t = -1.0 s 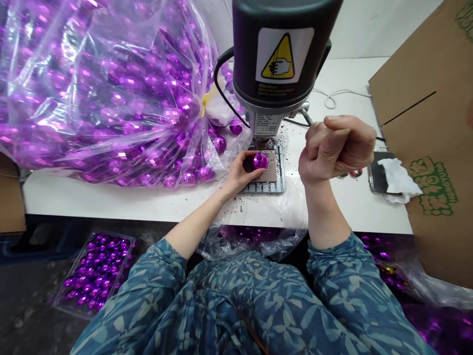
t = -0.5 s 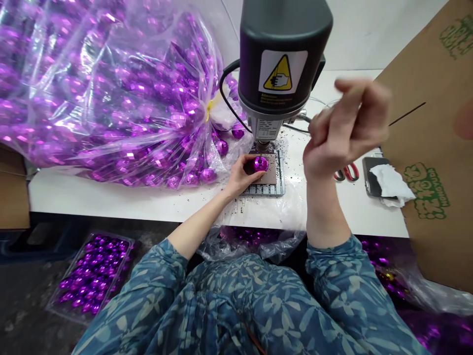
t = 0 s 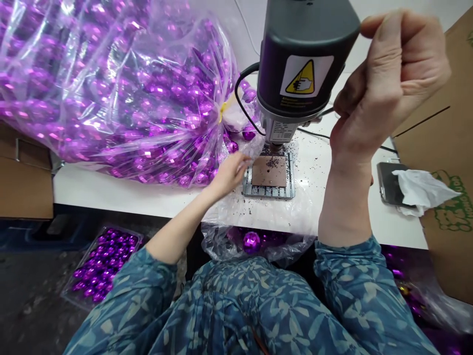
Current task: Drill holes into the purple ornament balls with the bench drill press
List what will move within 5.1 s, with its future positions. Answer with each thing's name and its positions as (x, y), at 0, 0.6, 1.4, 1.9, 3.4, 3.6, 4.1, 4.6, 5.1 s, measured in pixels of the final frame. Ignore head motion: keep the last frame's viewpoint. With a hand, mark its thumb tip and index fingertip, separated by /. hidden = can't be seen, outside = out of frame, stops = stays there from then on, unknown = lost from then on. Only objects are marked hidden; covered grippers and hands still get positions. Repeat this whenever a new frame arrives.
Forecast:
shiny purple ornament ball: (232, 148) (241, 153) (262, 164) (269, 168) (270, 166) (270, 166) (265, 173) hidden hidden
drill press feed lever: (327, 111) (329, 112) (330, 114) (330, 114) (321, 129) (321, 129) (329, 111) stops
left hand: (247, 169)/(252, 166) (242, 151)/(238, 138) (265, 166)/(257, 155) (271, 176)/(266, 161) (274, 176)/(267, 161) (275, 176)/(266, 162) (272, 184)/(263, 171) (242, 143)/(249, 141) (252, 142)/(253, 133)
right hand: (390, 21)/(361, 38) (392, 19)/(360, 37) (394, 29)/(359, 38) (381, 29)/(360, 40) (360, 129)/(339, 119) (349, 143)/(334, 131) (394, 10)/(357, 32) (388, 1)/(358, 31) (391, 5)/(359, 33)

